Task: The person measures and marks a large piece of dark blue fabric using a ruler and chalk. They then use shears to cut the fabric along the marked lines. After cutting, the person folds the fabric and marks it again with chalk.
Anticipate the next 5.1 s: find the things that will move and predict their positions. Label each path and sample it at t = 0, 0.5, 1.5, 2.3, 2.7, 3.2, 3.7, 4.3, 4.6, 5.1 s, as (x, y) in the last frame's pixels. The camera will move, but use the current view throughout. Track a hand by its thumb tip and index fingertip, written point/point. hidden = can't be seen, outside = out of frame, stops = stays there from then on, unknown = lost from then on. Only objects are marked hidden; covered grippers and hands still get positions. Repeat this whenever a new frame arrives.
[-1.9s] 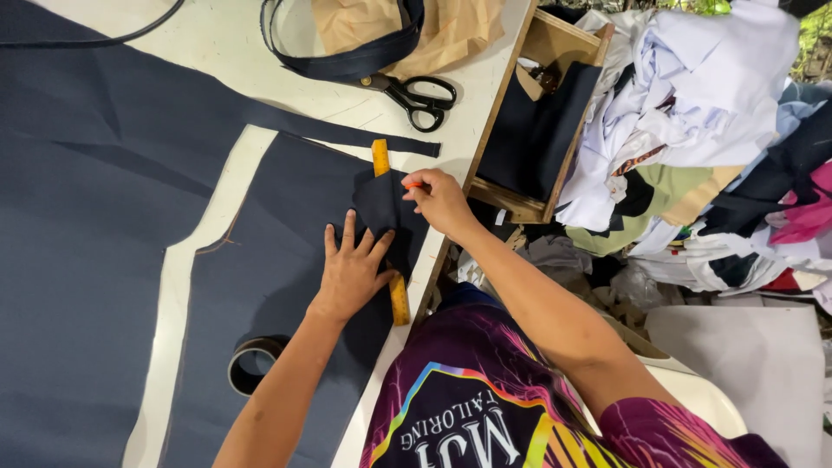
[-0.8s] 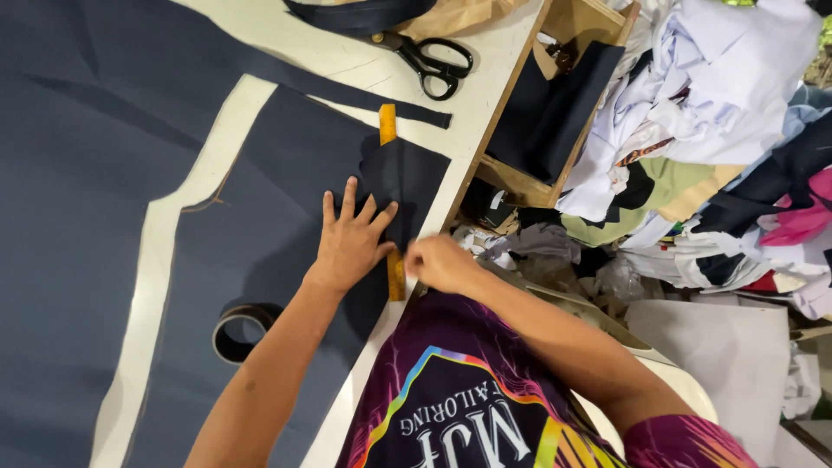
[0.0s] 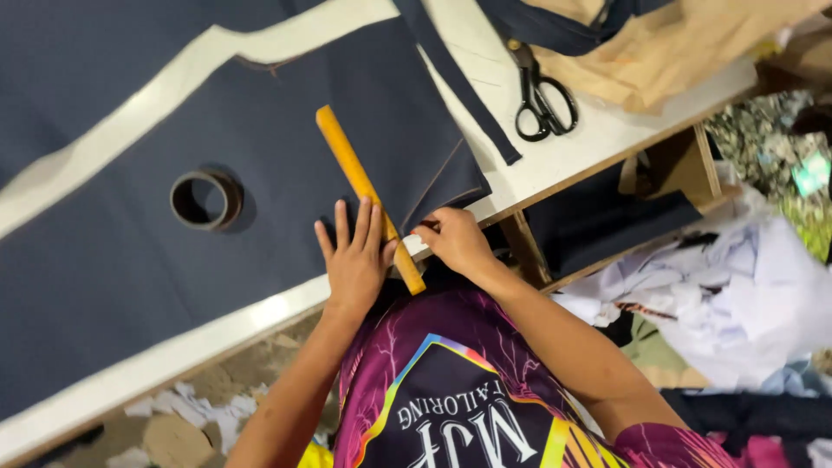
yellow ruler: (369, 199) (373, 194) (374, 191) (242, 126) stops
orange tailor's chalk: hidden hidden (419, 216) (348, 67) hidden hidden hidden hidden hidden hidden
navy cut fabric panel: (221, 221) (228, 222) (196, 229) (196, 229) (163, 234) (152, 226) (161, 220) (150, 232) (144, 230) (141, 229)
left hand: (397, 241)/(378, 205) (401, 236)/(380, 199) (399, 236)/(386, 200) (255, 83)/(239, 62) (254, 87)/(236, 64) (242, 80)/(233, 50) (249, 76)/(246, 57) (232, 91)/(221, 80) (221, 83)/(221, 78) (215, 88)/(220, 72)
right hand: (420, 228)/(420, 224) (416, 229)/(418, 229) (418, 207)/(409, 195) (322, 70)/(321, 59) (303, 71)/(301, 53) (307, 75)/(304, 60) (301, 70)/(298, 51) stops

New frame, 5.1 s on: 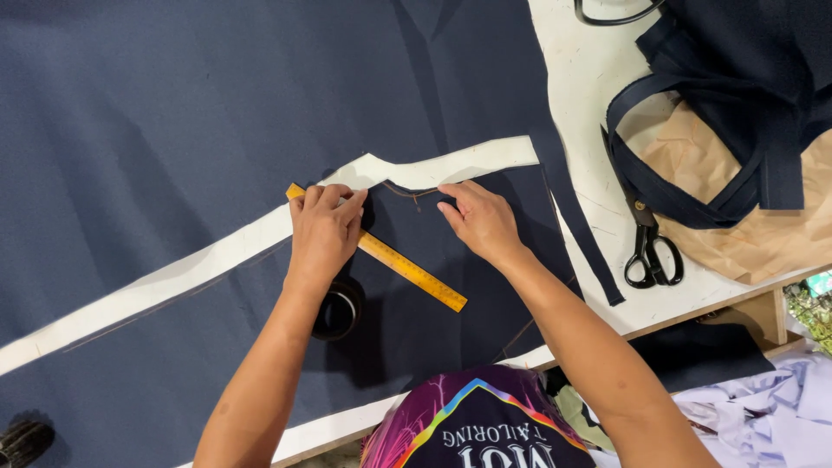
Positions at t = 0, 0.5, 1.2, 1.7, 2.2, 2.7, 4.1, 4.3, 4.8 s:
left hand: (358, 210)/(365, 196) (363, 210)/(363, 200) (385, 212)/(381, 193) (394, 211)/(395, 210) (378, 202)/(370, 187) (379, 203)/(370, 195) (402, 210)/(406, 206) stops

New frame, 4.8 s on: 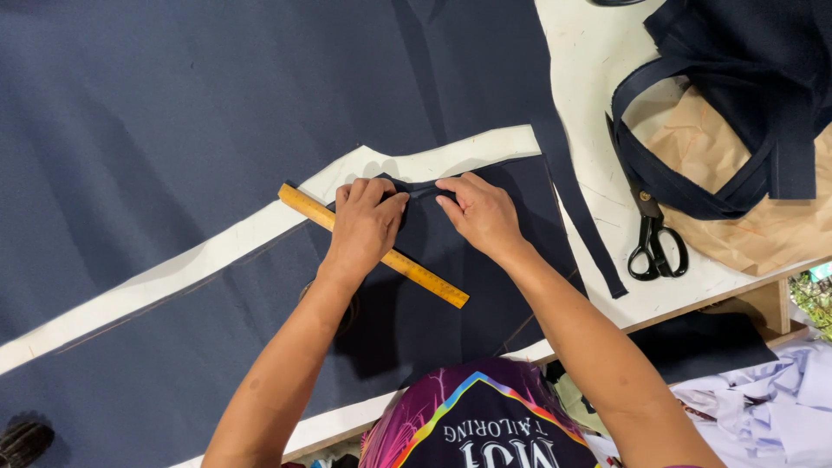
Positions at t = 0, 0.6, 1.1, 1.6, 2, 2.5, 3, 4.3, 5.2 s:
left hand: (402, 200)/(408, 200) (400, 190)/(399, 186) (402, 196)/(406, 197) (402, 206)/(407, 203) (405, 204)/(400, 207) (400, 209)/(398, 204) (389, 191)/(385, 177) (391, 194)/(387, 191) (405, 203)/(404, 202)
right hand: (442, 200)/(439, 187) (442, 199)/(439, 184) (442, 199)/(440, 184) (433, 194)/(431, 170) (421, 186)/(420, 179) (427, 190)/(429, 187) (434, 192)/(429, 185) stops

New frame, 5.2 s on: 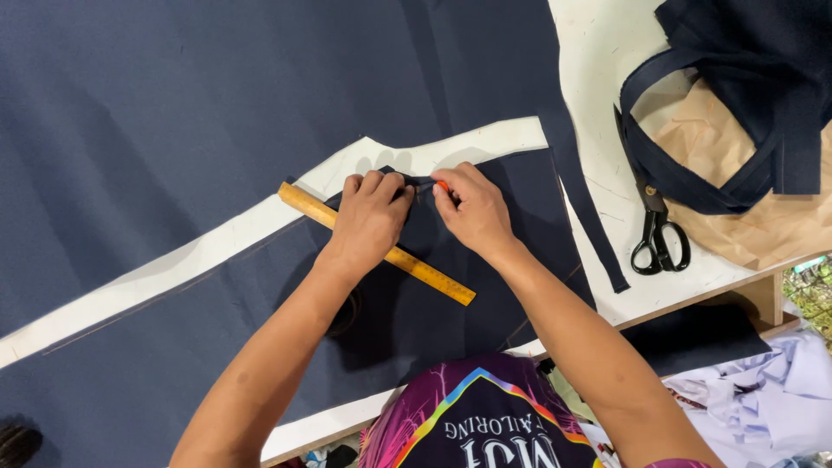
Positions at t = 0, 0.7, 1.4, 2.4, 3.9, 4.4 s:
orange tailor's chalk: (443, 186) (426, 178) (421, 186) (442, 149) (444, 176) (420, 185)
right hand: (438, 187)/(434, 177) (428, 179)/(428, 165) (422, 184)/(424, 182) (448, 147)/(448, 139) (443, 174)/(444, 161) (422, 185)/(424, 182)

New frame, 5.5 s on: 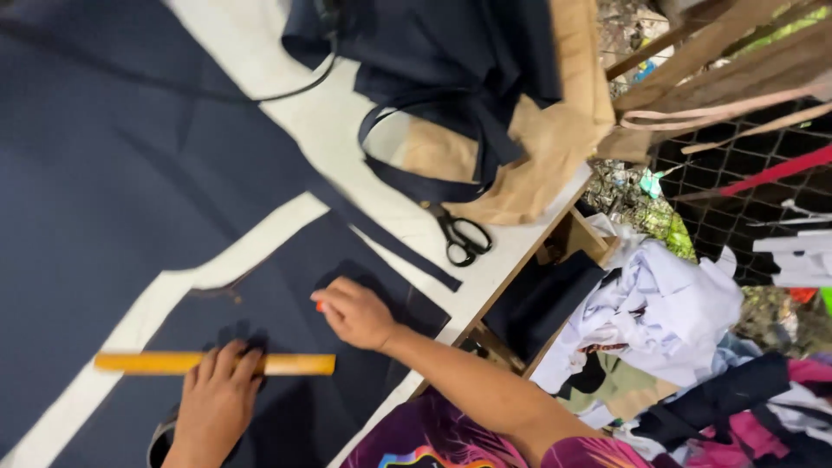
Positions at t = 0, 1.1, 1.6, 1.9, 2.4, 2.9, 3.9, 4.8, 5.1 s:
yellow ruler: (216, 363) (345, 168) stops
orange tailor's chalk: (320, 307) (448, 275) hidden hidden hidden hidden (453, 309) hidden hidden
dark metal ring weight: (169, 445) (169, 445) (169, 445) (169, 445) (169, 445) (169, 445) (171, 370) (138, 237) (138, 237)
navy cut fabric panel: (254, 383) (254, 383) (254, 383) (254, 383) (254, 383) outside outside (164, 438) outside
left hand: (260, 380)/(257, 350) (261, 291)/(245, 265) (255, 444)/(183, 467) (247, 448)/outside outside outside (200, 378)/(134, 360) outside outside
right hand: (325, 304)/(314, 297) (446, 275)/(442, 272) (371, 330)/(355, 306) (345, 368)/(326, 339) (417, 298)/(431, 265) (432, 319)/(450, 297) (434, 314)/(447, 306) (352, 365)/(347, 342) (419, 308)/(432, 284)

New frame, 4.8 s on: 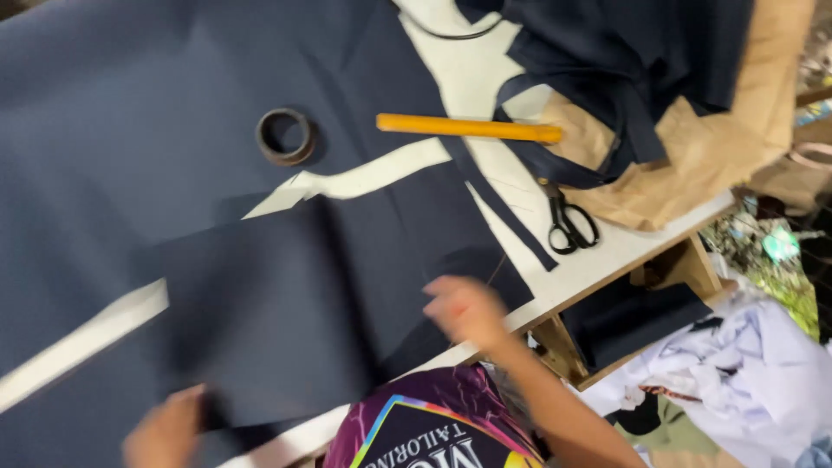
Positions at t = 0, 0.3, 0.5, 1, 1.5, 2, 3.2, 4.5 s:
orange tailor's chalk: hidden hidden hidden (438, 275) (351, 202) (351, 200) (362, 204) (363, 203)
navy cut fabric panel: (247, 319) (108, 410) (114, 397) (99, 422) stops
navy cut fabric panel: (422, 260) (422, 260) (422, 260) (422, 260) (422, 260) (422, 260) (346, 280) (348, 274)
left hand: (193, 408)/(199, 386) outside (65, 458)/(71, 465) (265, 320)/(263, 307) (361, 240)/(356, 219) (361, 241)/(357, 220) (321, 208)/(316, 201) (312, 204)/(310, 211)
right hand: (428, 309)/(427, 289) (501, 281)/(519, 265) (497, 280)/(512, 269) (432, 279)/(439, 260) (353, 203)/(349, 194) (352, 200)/(350, 196) (365, 202)/(354, 192) (366, 200)/(356, 189)

